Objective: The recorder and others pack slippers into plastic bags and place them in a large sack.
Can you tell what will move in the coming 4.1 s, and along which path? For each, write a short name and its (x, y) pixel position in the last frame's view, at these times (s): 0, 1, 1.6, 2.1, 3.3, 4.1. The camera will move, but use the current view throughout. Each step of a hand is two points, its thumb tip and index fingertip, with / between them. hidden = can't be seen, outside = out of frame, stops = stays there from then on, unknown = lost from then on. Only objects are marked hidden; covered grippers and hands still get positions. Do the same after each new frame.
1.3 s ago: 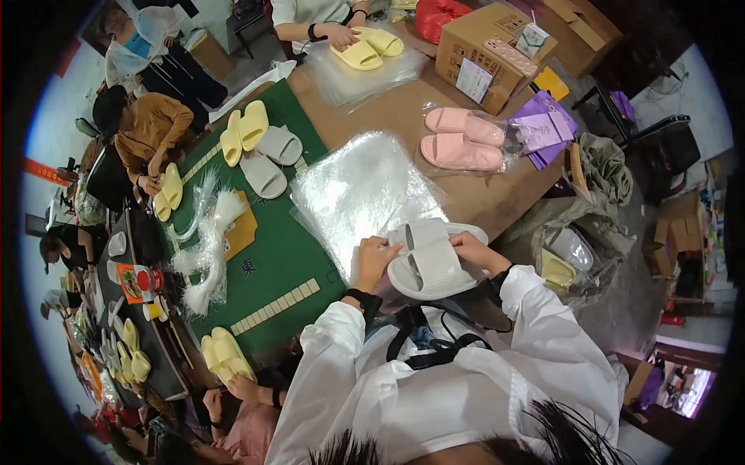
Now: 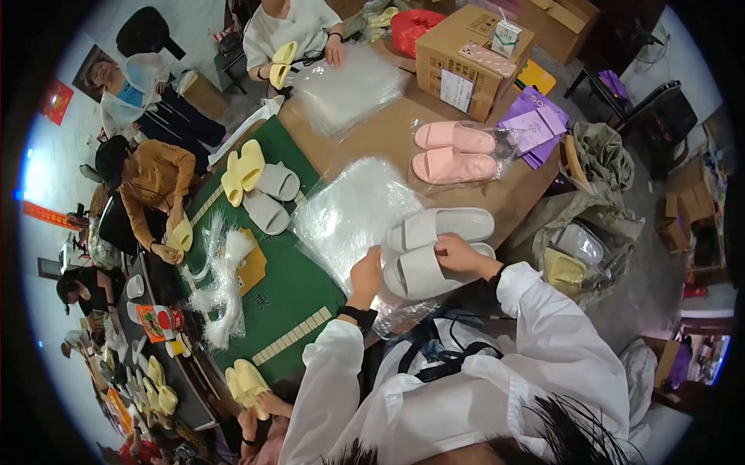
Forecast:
pair of light grey slippers: (439, 252) (419, 255) (585, 258) (556, 225) stops
clear plastic bag: (363, 227) (426, 258) (610, 273) (553, 223) stops
red plastic stool: hidden hidden hidden (513, 420) (490, 414) (594, 369)
left hand: (379, 254)/(377, 250) (398, 258)/(401, 242) (658, 290)/(656, 286) (514, 216)/(514, 212) (512, 257)/(515, 244) (552, 320)/(546, 308)
right hand: (436, 260)/(435, 258) (396, 274)/(390, 246) (615, 292)/(633, 277) (531, 292)/(543, 280) (498, 406)/(502, 407) (622, 328)/(625, 324)

